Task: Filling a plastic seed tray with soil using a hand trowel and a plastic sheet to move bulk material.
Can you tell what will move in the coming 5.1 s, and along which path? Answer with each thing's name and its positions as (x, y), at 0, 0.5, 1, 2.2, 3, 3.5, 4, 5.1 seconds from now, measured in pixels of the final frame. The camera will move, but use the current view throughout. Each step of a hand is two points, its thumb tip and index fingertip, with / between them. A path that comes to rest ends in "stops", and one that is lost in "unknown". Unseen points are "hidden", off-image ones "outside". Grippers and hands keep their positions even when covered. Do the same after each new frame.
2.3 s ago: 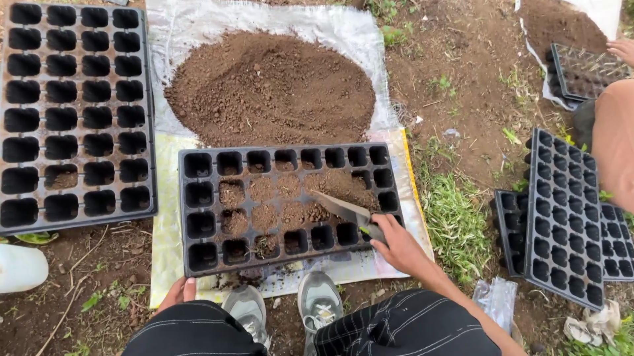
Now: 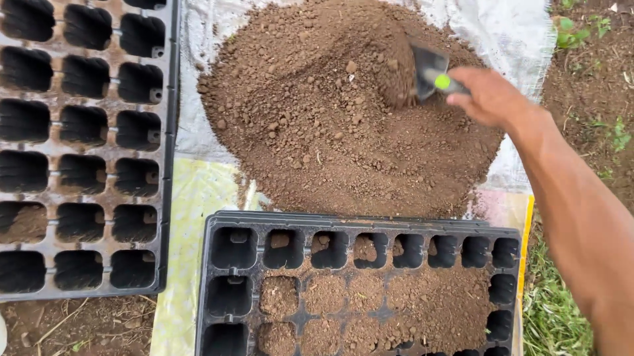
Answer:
hand trowel with grey and green handle: (432, 77) (411, 124) (474, 173) (414, 217) (420, 207) (433, 190) (445, 181) (411, 158)
white and yellow woven plastic sheet: (357, 188) (357, 188) (357, 188) (357, 188) (357, 188) (374, 181) (384, 185) (364, 192)
right hand: (447, 99)/(447, 91) (422, 146)/(412, 133) (487, 214)/(471, 177) (438, 263)/(444, 231) (443, 254)/(446, 225) (454, 235)/(459, 211) (475, 205)/(467, 180) (420, 172)/(419, 150)

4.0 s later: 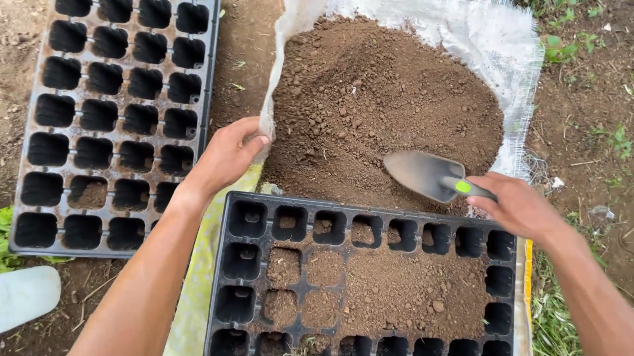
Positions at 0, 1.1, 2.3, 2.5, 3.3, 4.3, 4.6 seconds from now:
hand trowel with grey and green handle: (441, 180) (403, 152) (468, 190) (440, 176) (389, 130) (395, 277) (444, 224)
white and yellow woven plastic sheet: (381, 178) (364, 183) (371, 189) (377, 183) (381, 182) (369, 187) (369, 185)
left hand: (265, 137)/(265, 145) (223, 166)/(222, 153) (249, 113)/(252, 125) (274, 119)/(275, 130) (265, 127)/(262, 139) (247, 146)/(238, 132) (254, 136)/(246, 133)
right hand: (467, 200)/(462, 179) (410, 163)/(410, 146) (496, 202)/(493, 183) (461, 191)/(457, 177) (397, 140)/(397, 126) (426, 293)/(420, 280) (472, 259)/(470, 235)

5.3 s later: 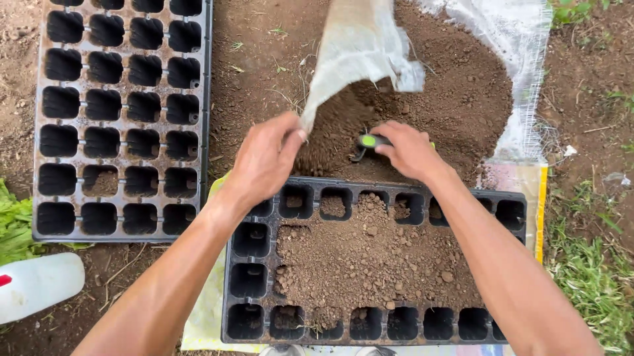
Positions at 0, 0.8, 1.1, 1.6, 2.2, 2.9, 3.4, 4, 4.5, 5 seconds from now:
hand trowel with grey and green handle: (369, 142) (427, 142) (484, 230) (523, 223) (454, 170) (415, 104) (464, 133) (515, 244) (497, 168) (475, 137)
white and yellow woven plastic sheet: (391, 158) (374, 166) (374, 164) (369, 162) (372, 165) (395, 141) (377, 163) (378, 164) (376, 158) (368, 136)
left hand: (298, 133)/(303, 143) (243, 137)/(235, 118) (247, 174)/(230, 143) (241, 166)/(220, 137) (272, 80)/(281, 33) (337, 72)/(335, 90) (265, 43)/(255, 70) (280, 57)/(284, 78) (287, 39)/(294, 66) (297, 18)/(317, 58)
right hand: (376, 147)/(370, 134) (442, 155)/(440, 136) (506, 244)/(501, 219) (559, 260)/(567, 234) (489, 173)/(475, 163) (412, 106)/(408, 93) (474, 141)/(465, 124) (549, 264)/(566, 252) (535, 186)/(525, 173) (478, 129)/(478, 138)

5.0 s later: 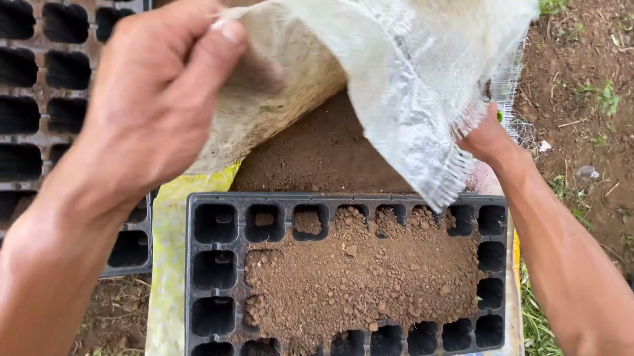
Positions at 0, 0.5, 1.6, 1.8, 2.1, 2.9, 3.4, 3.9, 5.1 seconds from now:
hand trowel with grey and green handle: (460, 142) (436, 107) (490, 257) (460, 259) (481, 292) (489, 275) (510, 175) (426, 169) (519, 280)
white and yellow woven plastic sheet: (347, 148) (340, 170) (358, 187) (360, 186) (355, 190) (354, 188) (356, 192) (347, 185) (364, 215)
left hand: (243, 15)/(276, 68) (188, 12)/(158, 43) (229, 81)/(215, 123) (236, 84)/(225, 125) (246, 89)/(233, 127) (258, 100)/(250, 135) (254, 94)/(249, 128) (266, 71)/(255, 118) (267, 201)/(244, 160)
right hand: (460, 127)/(461, 137) (446, 116)/(439, 97) (526, 297)/(534, 270) (499, 298)/(500, 273) (524, 312)/(510, 291) (533, 284)/(517, 266) (536, 218)/(539, 191) (447, 175)/(432, 163) (570, 305)/(560, 286)

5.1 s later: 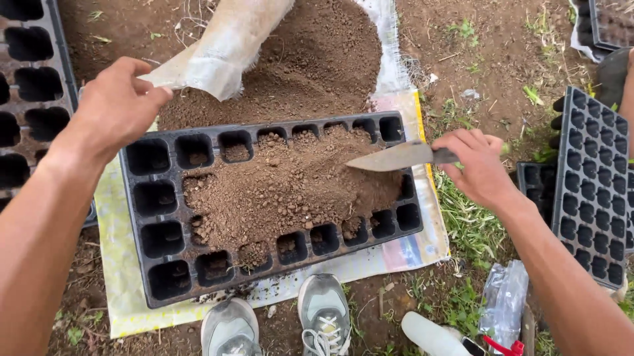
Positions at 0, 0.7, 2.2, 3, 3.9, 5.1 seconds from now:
hand trowel with grey and green handle: (408, 156) (377, 202) (397, 154) (408, 236) (425, 202) (408, 151)
white and yellow woven plastic sheet: (272, 121) (272, 117) (252, 111) stops
left hand: (169, 89)/(147, 67) (237, 100)/(221, 46) (154, 211)/(141, 178) (196, 272)/(153, 248) stops
right hand: (444, 163)/(433, 149) (383, 239)/(382, 234) (394, 187)/(401, 177) (427, 263)/(426, 243) (448, 199)/(437, 186) (426, 176)/(430, 180)

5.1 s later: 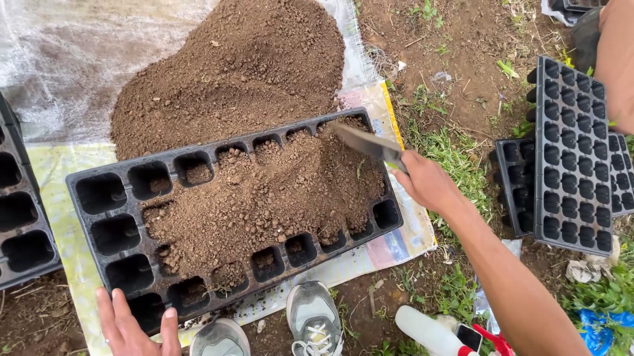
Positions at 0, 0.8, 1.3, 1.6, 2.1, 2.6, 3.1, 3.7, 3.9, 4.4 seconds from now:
hand trowel with grey and green handle: (376, 148) (378, 133) (400, 192) (405, 167) (352, 154) (338, 156) (402, 201) (399, 206) (426, 196) (390, 204)
right hand: (397, 172)/(403, 175) (395, 163)/(400, 171) (418, 208)/(426, 204) (424, 190)/(430, 188) (354, 183)/(356, 191) (362, 176)/(366, 167) (428, 203)/(417, 187) (425, 186)/(405, 189) (442, 184)/(432, 177) (408, 239)/(413, 238)

